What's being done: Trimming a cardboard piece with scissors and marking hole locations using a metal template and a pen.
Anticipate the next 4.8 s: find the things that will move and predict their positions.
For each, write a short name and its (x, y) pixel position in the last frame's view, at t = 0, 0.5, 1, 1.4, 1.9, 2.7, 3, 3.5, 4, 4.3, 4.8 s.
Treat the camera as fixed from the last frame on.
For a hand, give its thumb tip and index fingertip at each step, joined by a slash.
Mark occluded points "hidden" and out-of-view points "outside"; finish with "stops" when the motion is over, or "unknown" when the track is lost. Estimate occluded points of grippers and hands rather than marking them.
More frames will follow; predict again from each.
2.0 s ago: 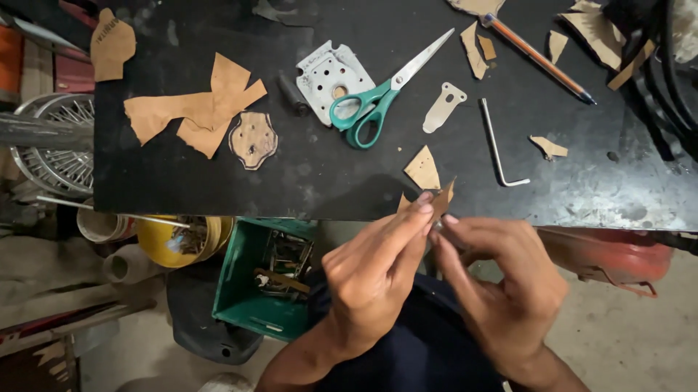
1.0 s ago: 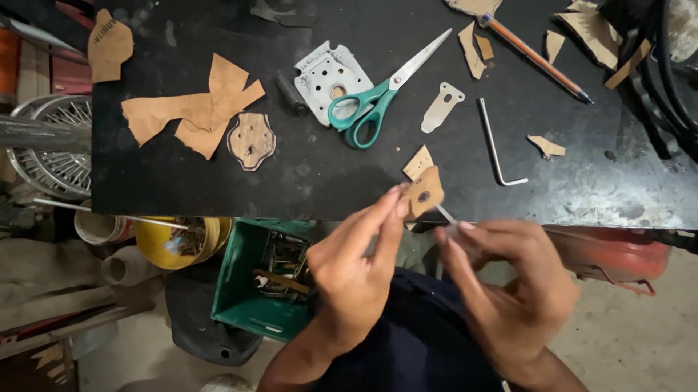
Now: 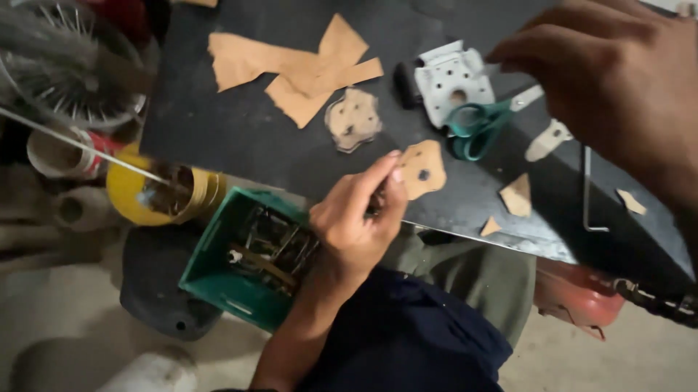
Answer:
brown cardboard gasket cutout with holes: (421, 170) (419, 167) (424, 168) (454, 192) (601, 271) (628, 266) (620, 255) (617, 258) (563, 206) (565, 203) (553, 195)
small metal blade: (489, 65) (481, 65) (482, 61) (541, 163) (622, 307) (602, 276) (598, 263) (592, 284) outside outside outside
orange ballpoint pen: (650, 118) (650, 118) (650, 118) (650, 118) (650, 118) (650, 118) (650, 118) (650, 118) (650, 118) (650, 118) (670, 156)
left hand: (392, 171)/(392, 158) (395, 165)/(396, 152) (399, 166)/(397, 152) (421, 192)/(423, 165) (575, 261)/(571, 244) (597, 271)/(605, 261) (591, 262)/(594, 247) (592, 249)/(599, 243) (553, 186)/(564, 150) (550, 225)/(541, 214) (556, 233)/(537, 198)
right hand: (504, 55)/(500, 58) (499, 49)/(496, 56) (533, 48)/(498, 52) (586, 88)/(604, 89) (633, 316)/(651, 312) (619, 281)/(612, 296) (603, 273)/(618, 275) (593, 291)/(616, 309) outside (681, 166)/outside (689, 180)/(692, 174)

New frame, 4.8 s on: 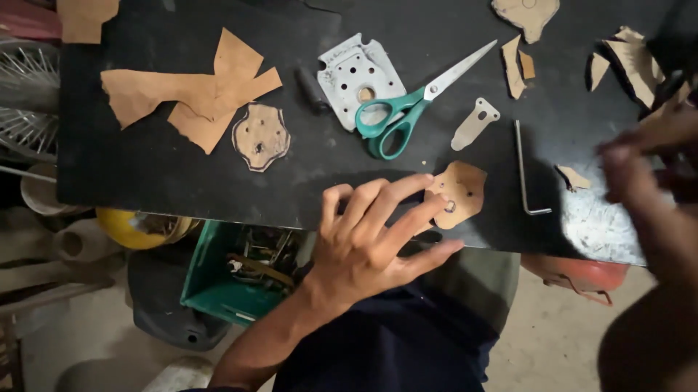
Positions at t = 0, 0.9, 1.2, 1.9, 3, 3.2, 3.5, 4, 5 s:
brown cardboard gasket cutout with holes: (457, 194) (466, 210) (462, 198) (450, 201) (447, 204) (448, 202) (449, 191) (474, 214) (482, 216)
small metal blade: (631, 175) (631, 175) (631, 175) (631, 175) (631, 175) (631, 175) (631, 175) (631, 175) (574, 177)
orange ballpoint pen: (594, 127) (634, 238) (599, 216) (554, 172) (550, 174) (543, 179) (531, 240) (630, 167) (593, 101)
left hand: (463, 234)/(442, 199) (471, 239)/(444, 201) (463, 226)/(445, 184) (456, 226)/(437, 182) (457, 222)/(434, 196) (457, 223)/(435, 196) (452, 221)/(434, 197) (457, 236)/(433, 202) (460, 215)/(454, 195)
right hand: (610, 154)/(618, 144) (555, 198)/(564, 188) (502, 190)/(497, 181) (463, 190)/(456, 177) (465, 184)/(461, 184) (460, 184)/(458, 186) (435, 198)/(439, 203) (503, 189)/(510, 188) (601, 185)/(599, 178)

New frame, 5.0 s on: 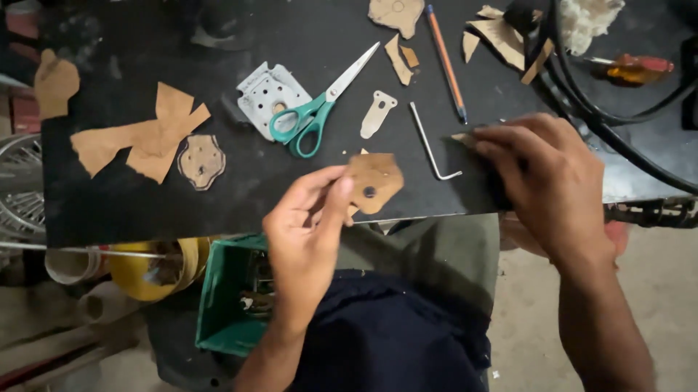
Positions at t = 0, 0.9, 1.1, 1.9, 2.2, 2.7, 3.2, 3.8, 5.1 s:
brown cardboard gasket cutout with holes: (371, 183) (378, 203) (380, 205) (391, 203) (389, 201) (398, 203) (387, 199) stops
small metal blade: (462, 138) (381, 221) (385, 220) (399, 228) (390, 224) (383, 219) (377, 214) (381, 219) (379, 211)
left hand: (345, 184)/(348, 171) (353, 225)/(354, 200) (358, 231)/(357, 208) (367, 233)/(369, 213) (367, 232)/(371, 210) (374, 234)/(376, 213) (365, 227)/(359, 208) (369, 228)/(366, 213) (363, 223)/(367, 205)
right hand: (483, 139)/(481, 134) (391, 238)/(399, 228) (392, 234)/(403, 231) (395, 230)/(404, 221) (385, 232)/(400, 218) (409, 220)/(409, 230) (388, 232)/(394, 222) (393, 221)/(394, 227) (392, 223)/(391, 214)

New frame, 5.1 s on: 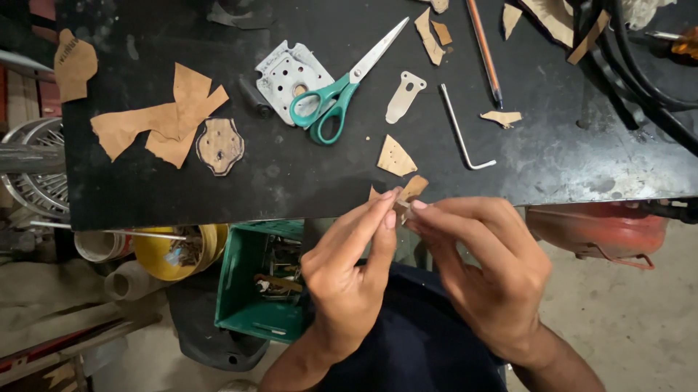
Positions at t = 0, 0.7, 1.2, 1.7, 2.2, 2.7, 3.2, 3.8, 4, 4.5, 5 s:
brown cardboard gasket cutout with holes: (411, 193) (408, 192) (407, 188) (409, 193) (400, 223) (401, 255) (391, 233) (390, 204) (395, 208) (339, 235) (365, 233)
small metal blade: (405, 205) (403, 205) (413, 211) (407, 208) (413, 234) (418, 269) (445, 230) (402, 233) (417, 236) (486, 230) (401, 262)
left hand: (389, 218)/(393, 198) (385, 218)/(385, 196) (392, 216)/(392, 198) (392, 219)/(395, 203) (375, 247)/(376, 181) (406, 259)/(420, 247) (386, 233)/(396, 212) (368, 211)/(384, 182) (377, 221)/(391, 189) (314, 207)/(373, 207) (332, 202)/(407, 212)
right hand: (419, 218)/(419, 209) (412, 218)/(420, 209) (411, 224)/(423, 209) (430, 213)/(423, 245) (423, 233)/(418, 228) (432, 253)/(436, 256) (450, 226)/(463, 221) (411, 252)/(421, 240) (409, 241)/(419, 231) (529, 238)/(521, 228) (397, 285)/(413, 264)

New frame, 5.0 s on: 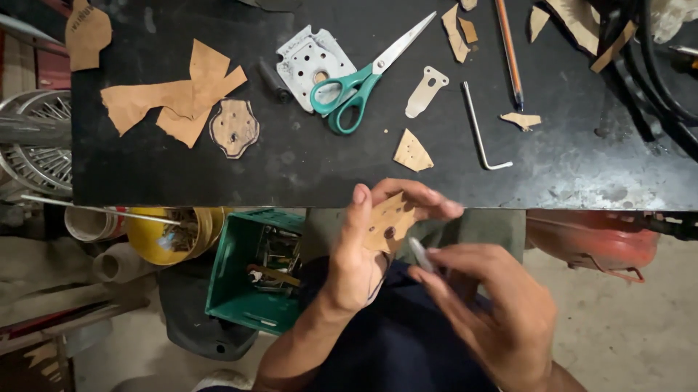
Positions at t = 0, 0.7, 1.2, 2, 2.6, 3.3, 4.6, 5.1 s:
brown cardboard gasket cutout with holes: (389, 223) (422, 225) (444, 222) (456, 208) (464, 209) (453, 191) (473, 246) (482, 249)
small metal blade: (421, 255) (426, 239) (441, 240) (445, 217) (435, 201) (428, 199) (445, 248) (462, 234)
left hand: (358, 190)/(433, 205) (387, 208)/(417, 216) (422, 242)/(424, 221) (426, 226)/(424, 221) (427, 223)/(428, 216) (429, 214)/(424, 214) (451, 278)/(467, 283) (436, 261)/(453, 260)
right hand: (414, 278)/(433, 258) (432, 247)/(446, 248) (468, 237)/(460, 238) (451, 234)/(468, 227) (459, 225)/(467, 231) (448, 211)/(449, 204) (482, 259)/(478, 260) (462, 261)/(456, 232)

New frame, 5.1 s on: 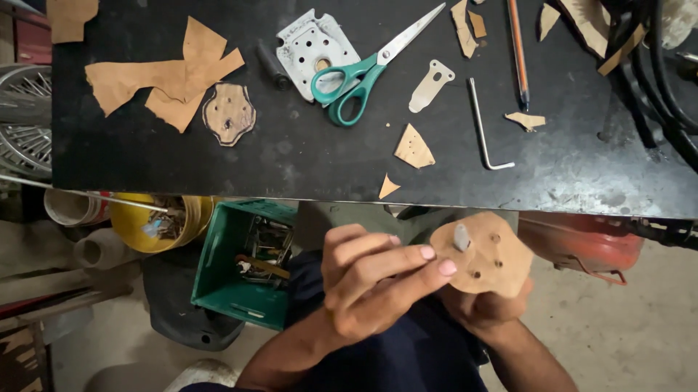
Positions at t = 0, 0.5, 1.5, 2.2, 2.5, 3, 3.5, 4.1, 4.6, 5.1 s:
brown cardboard gasket cutout with holes: (481, 254) (455, 269) (459, 236) (489, 243) (472, 188) (424, 171) (463, 208) (458, 227) (454, 224) (444, 228)
small metal blade: (461, 237) (453, 239) (453, 217) (468, 233) (453, 181) (558, 145) (591, 74) stops
left hand: (435, 264)/(453, 265) (430, 234)/(431, 224) (457, 262)/(443, 256) (446, 234)/(441, 223) (440, 212)/(418, 191) (395, 189)/(386, 176) (433, 224)/(424, 220) (442, 239)/(439, 238) (442, 242)/(440, 245) (440, 246)/(435, 247)
right hand: (459, 265)/(453, 235) (456, 253)/(452, 260) (487, 249)/(469, 254) (515, 256)/(506, 280) (491, 206)/(473, 221) (564, 164)/(583, 153) (475, 233)/(462, 196) (458, 242)/(468, 240) (452, 242)/(463, 226) (450, 245)/(469, 237)

